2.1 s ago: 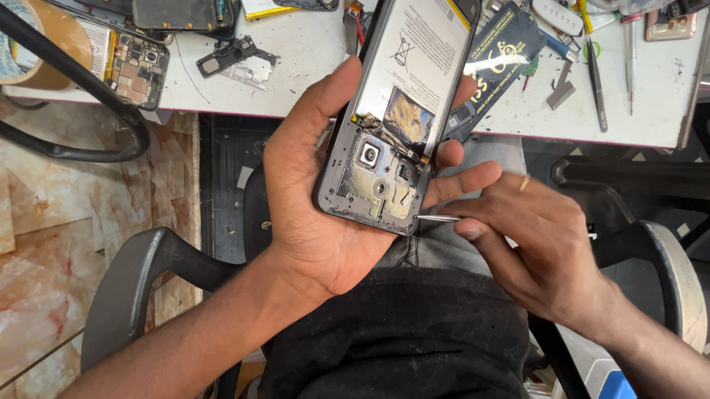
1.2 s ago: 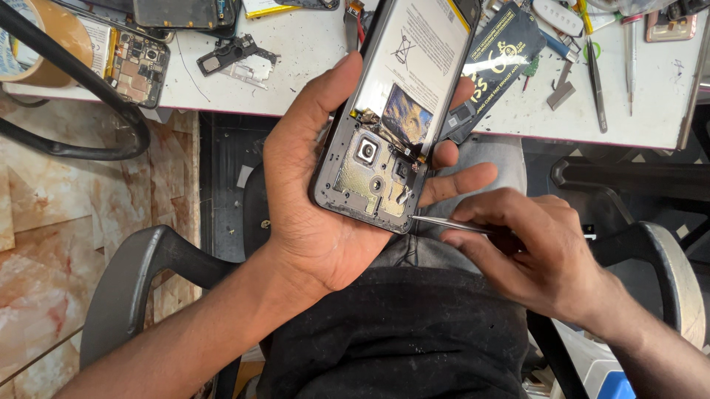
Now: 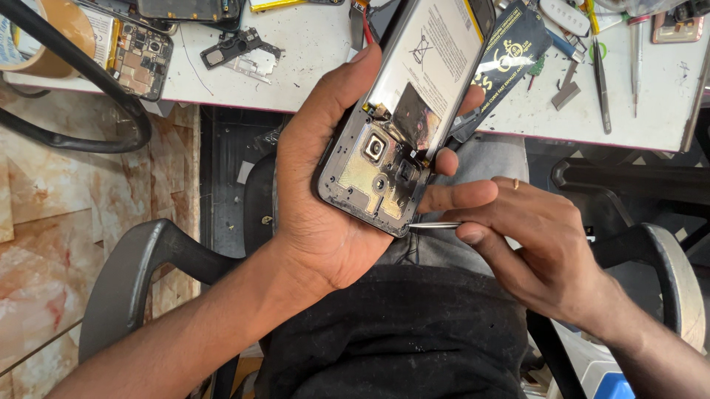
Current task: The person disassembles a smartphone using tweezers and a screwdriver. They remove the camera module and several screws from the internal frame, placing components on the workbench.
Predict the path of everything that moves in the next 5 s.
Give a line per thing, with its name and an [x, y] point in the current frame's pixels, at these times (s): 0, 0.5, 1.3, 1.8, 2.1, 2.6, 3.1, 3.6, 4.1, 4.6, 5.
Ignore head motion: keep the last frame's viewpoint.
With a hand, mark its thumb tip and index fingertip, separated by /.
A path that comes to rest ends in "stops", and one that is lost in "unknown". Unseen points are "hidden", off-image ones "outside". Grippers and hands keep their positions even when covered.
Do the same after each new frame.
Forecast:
opened smartphone with exposed white battery: [415, 93] [414, 96] [411, 93] [409, 95] [408, 95] [404, 93] [400, 94] [396, 87] [400, 80] [375, 61] [347, 44]
metal tweezers: [453, 225] [456, 229] [449, 228] [452, 232] [454, 233] [445, 231] [452, 235] [453, 237] [444, 228] [462, 216] [464, 201]
left hand: [348, 62]/[450, 66] [355, 60]/[450, 67] [348, 61]/[446, 65] [349, 60]/[440, 62] [352, 61]/[441, 60] [350, 60]/[433, 65] [349, 59]/[431, 56] [337, 62]/[425, 56] [335, 76]/[423, 72] [310, 77]/[390, 7] [248, 58]/[366, 8]
right hand: [465, 233]/[464, 226] [453, 243]/[466, 224] [465, 233]/[458, 227] [453, 248]/[458, 231] [450, 248]/[454, 232] [455, 239]/[451, 229] [436, 259]/[444, 225] [437, 247]/[435, 236] [453, 232]/[442, 232] [448, 228]/[456, 205] [466, 209]/[461, 188]

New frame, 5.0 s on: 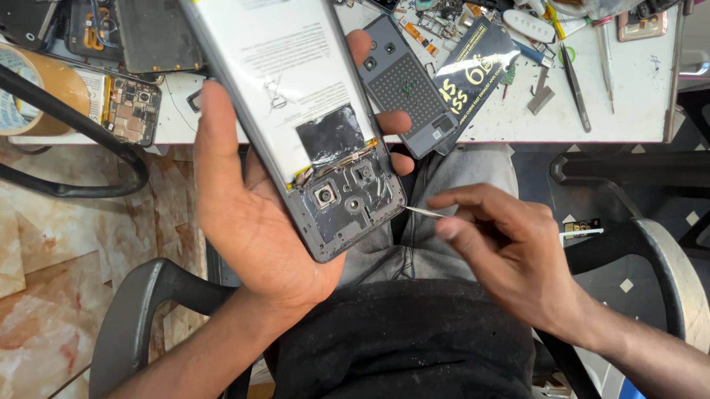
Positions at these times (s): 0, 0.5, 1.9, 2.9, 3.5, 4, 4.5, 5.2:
opened smartphone with exposed white battery: [296, 94] [255, 98] [245, 114] [237, 117] [241, 120] [241, 123] [248, 125] [254, 129]
metal tweezers: [442, 217] [455, 222] [451, 215] [445, 219] [449, 227] [438, 224] [431, 222] [426, 228]
left hand: [202, 119]/[312, 59] [160, 154]/[318, 95] [145, 168]/[304, 97] [151, 188]/[298, 95] [157, 188]/[297, 96] [156, 192]/[301, 102] [142, 180]/[294, 99] [159, 183]/[306, 106]
right hand: [444, 225]/[439, 205] [441, 230]/[449, 217] [458, 217]/[451, 213] [446, 229]/[442, 214] [434, 233]/[446, 206] [438, 230]/[439, 224] [431, 227]/[432, 225] [423, 238]/[428, 227]

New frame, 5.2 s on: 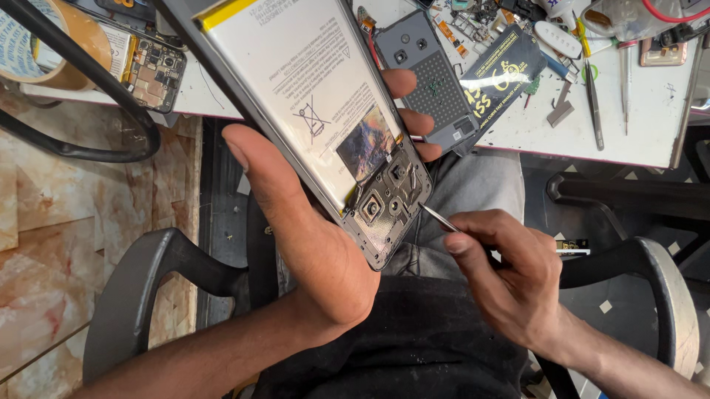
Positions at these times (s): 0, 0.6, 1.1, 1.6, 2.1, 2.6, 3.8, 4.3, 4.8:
metal tweezers: [453, 227] [454, 225] [459, 236] [455, 235] [451, 231] [458, 238] [454, 229] [458, 242] [456, 237]
left hand: [218, 148]/[360, 88] [205, 156]/[360, 91] [207, 155]/[361, 88] [206, 165]/[363, 94] [199, 164]/[369, 100] [211, 160]/[371, 98] [212, 159]/[363, 97] [212, 136]/[365, 65] [211, 136]/[364, 67]
right hand: [450, 237]/[453, 227] [462, 229]/[452, 225] [452, 242]/[457, 219] [447, 239]/[454, 229] [453, 234]/[450, 225] [439, 245]/[459, 213] [450, 235]/[452, 223] [438, 254]/[457, 215] [436, 254]/[459, 219]

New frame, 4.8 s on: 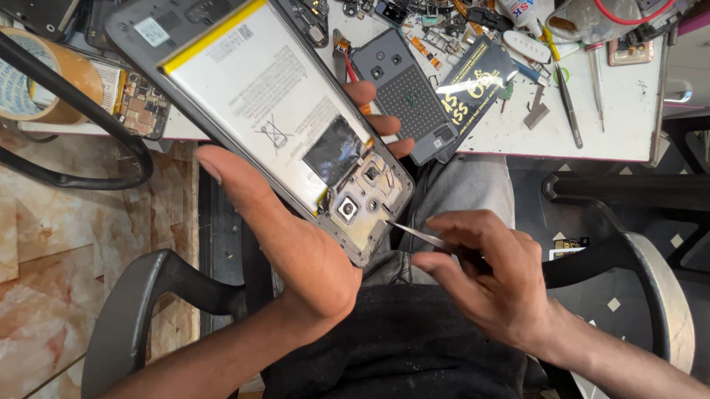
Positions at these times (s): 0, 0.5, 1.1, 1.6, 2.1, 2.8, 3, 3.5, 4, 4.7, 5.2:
opened smartphone with exposed white battery: [274, 120] [267, 114] [276, 115] [280, 119] [284, 119] [288, 119] [286, 116] [294, 117] [295, 113] stops
metal tweezers: [435, 241] [436, 239] [428, 235] [417, 237] [422, 239] [426, 247] [416, 240] [416, 235] [415, 235] [425, 251] [418, 255]
left hand: [185, 161]/[328, 89] [171, 156]/[326, 93] [181, 154]/[336, 96] [194, 155]/[337, 87] [199, 155]/[335, 82] [199, 152]/[340, 90] [200, 155]/[339, 83] [214, 158]/[343, 84] [213, 154]/[344, 86] [225, 152]/[349, 87] [226, 150]/[341, 82]
right hand: [418, 258]/[437, 223] [420, 251]/[438, 229] [427, 248]/[433, 232] [425, 243]/[424, 237] [429, 241]/[426, 238] [418, 254]/[425, 242] [426, 249]/[419, 246] [425, 240]/[424, 239] [421, 242]/[419, 235] [411, 266]/[422, 230] [403, 260]/[413, 241]

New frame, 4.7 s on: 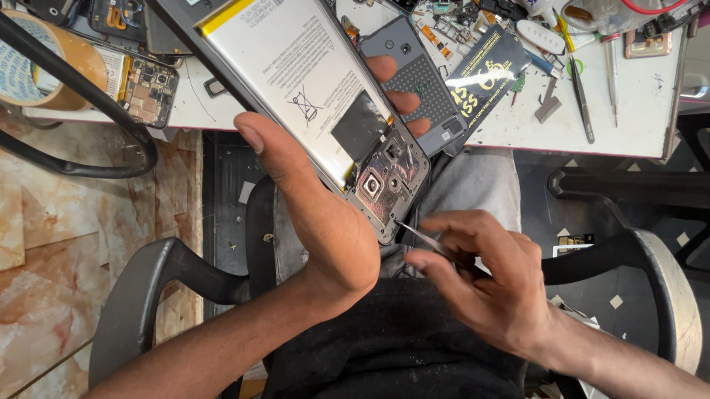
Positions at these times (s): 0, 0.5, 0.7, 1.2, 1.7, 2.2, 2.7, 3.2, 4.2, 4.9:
opened smartphone with exposed white battery: [308, 95] [304, 93] [303, 92] [324, 91] [328, 97] [345, 101] [363, 109] [353, 106] [364, 134] [371, 149]
metal tweezers: [433, 244] [426, 248] [417, 243] [403, 238] [403, 260] [398, 238] [396, 245] [405, 249] hidden hidden
left hand: [234, 136]/[360, 73] [235, 134]/[353, 68] [237, 128]/[350, 66] [253, 121]/[361, 76] [251, 109]/[364, 80] [269, 94]/[377, 84] [302, 91]/[390, 98] [290, 92]/[391, 100] [309, 100]/[395, 101] [319, 105]/[402, 121]
right hand: [418, 259]/[430, 223] [410, 252]/[421, 234] [423, 252]/[418, 237] [416, 252]/[414, 230] [415, 266]/[409, 246] [418, 251]/[412, 232] [442, 261]/[410, 239] [421, 255]/[417, 242] outside [705, 55]/outside

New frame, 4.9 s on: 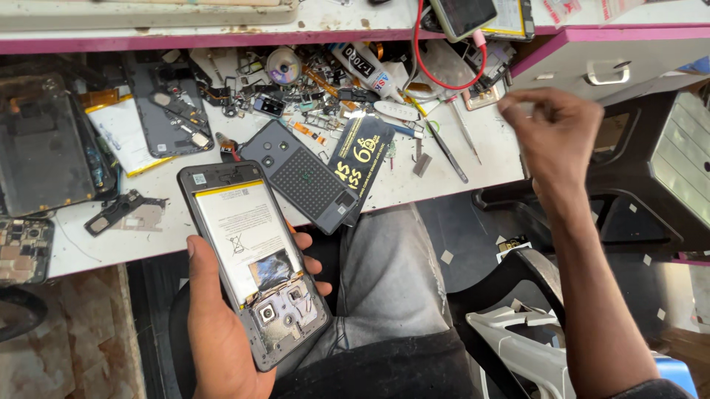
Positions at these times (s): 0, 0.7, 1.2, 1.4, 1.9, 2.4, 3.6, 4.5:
opened smartphone with exposed white battery: [254, 260] [253, 241] [259, 239] [275, 252] [360, 297] [311, 242] [367, 135] [249, 251]
metal tweezers: hidden hidden [342, 290] [370, 269] [435, 219] [394, 224] [420, 161] hidden
left hand: [187, 243]/[280, 223] [182, 229]/[277, 205] [186, 229]/[283, 205] [205, 233]/[299, 210] [333, 269]/[378, 294] [258, 225]/[256, 210] [316, 251]/[327, 262] [141, 215]/[255, 185]
right hand: [502, 105]/[506, 97] [419, 192]/[426, 187] [359, 298]/[345, 278] [375, 293]/[373, 268] [402, 232]/[387, 209] [373, 261]/[356, 225] [397, 177]/[397, 174] [392, 196]/[395, 168]

